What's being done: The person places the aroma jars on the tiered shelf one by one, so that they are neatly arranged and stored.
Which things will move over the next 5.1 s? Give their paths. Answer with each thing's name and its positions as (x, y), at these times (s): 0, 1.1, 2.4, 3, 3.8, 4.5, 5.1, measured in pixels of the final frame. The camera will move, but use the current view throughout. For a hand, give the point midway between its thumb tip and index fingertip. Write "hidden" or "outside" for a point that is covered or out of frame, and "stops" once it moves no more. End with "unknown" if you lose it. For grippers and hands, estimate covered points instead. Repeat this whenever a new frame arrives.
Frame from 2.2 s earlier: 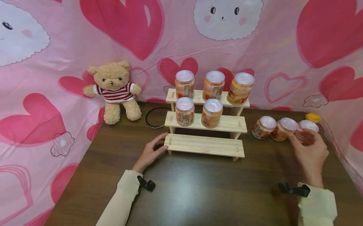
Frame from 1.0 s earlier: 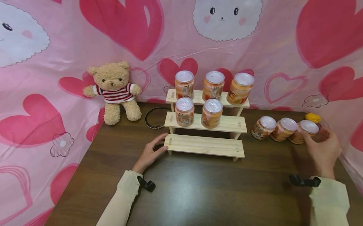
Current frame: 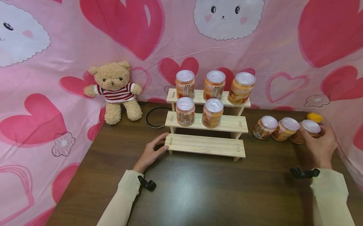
orange aroma jar with silver lid: (306, 132) (309, 136) (312, 139) (301, 137) (286, 133) (271, 129) (258, 123)
right hand: (312, 126) (317, 129) (323, 134) (310, 133) (294, 131) (278, 124) (265, 117)

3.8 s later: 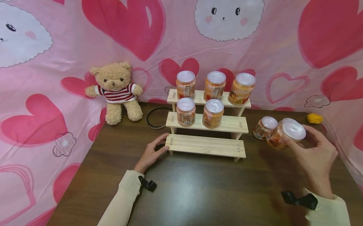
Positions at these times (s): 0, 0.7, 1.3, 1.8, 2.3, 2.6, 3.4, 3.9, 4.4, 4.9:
orange aroma jar with silver lid: (286, 134) (272, 130) (259, 123) (249, 120) (243, 117) (241, 117) stops
right hand: (294, 131) (279, 125) (265, 118) (254, 113) (248, 111) (245, 111) (243, 109) (252, 110) (271, 114) (288, 118)

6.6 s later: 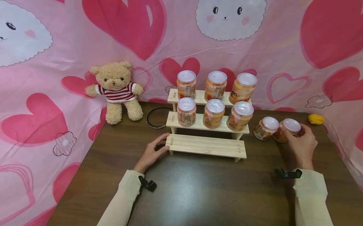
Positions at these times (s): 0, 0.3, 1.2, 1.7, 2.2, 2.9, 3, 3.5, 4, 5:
orange aroma jar with silver lid: (286, 131) (286, 131) (291, 132) (293, 133) (296, 132) (295, 132) (295, 132) (289, 133) (280, 136) (248, 144)
right hand: (295, 125) (294, 125) (299, 127) (302, 128) (304, 127) (305, 127) (304, 128) (299, 129) (291, 133) (254, 141)

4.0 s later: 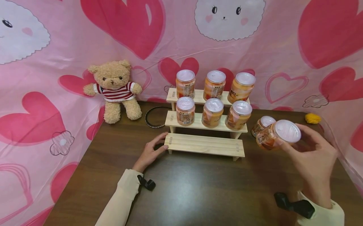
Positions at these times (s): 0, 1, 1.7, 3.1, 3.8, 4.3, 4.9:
orange aroma jar with silver lid: (278, 135) (246, 142) (224, 140) (200, 137) stops
right hand: (289, 132) (253, 140) (228, 137) (200, 135) (197, 134) (199, 135) (215, 138)

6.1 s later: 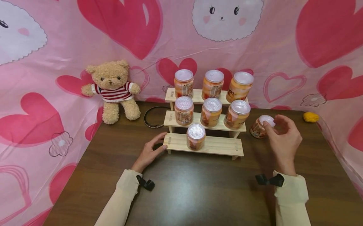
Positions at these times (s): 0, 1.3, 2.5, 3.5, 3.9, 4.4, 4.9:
orange aroma jar with silver lid: (262, 127) (263, 127) (262, 127) (274, 124) (276, 123) (281, 123) (276, 125)
right hand: (273, 118) (270, 122) (270, 122) (280, 118) (283, 117) (288, 118) (285, 121)

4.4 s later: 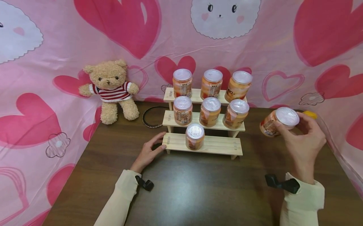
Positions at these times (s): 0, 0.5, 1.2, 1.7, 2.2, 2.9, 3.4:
orange aroma jar with silver lid: (280, 122) (275, 124) (260, 129) (240, 133) (227, 137) (222, 138) (220, 139)
right hand: (287, 117) (284, 120) (267, 124) (245, 129) (230, 132) (224, 135) (222, 135)

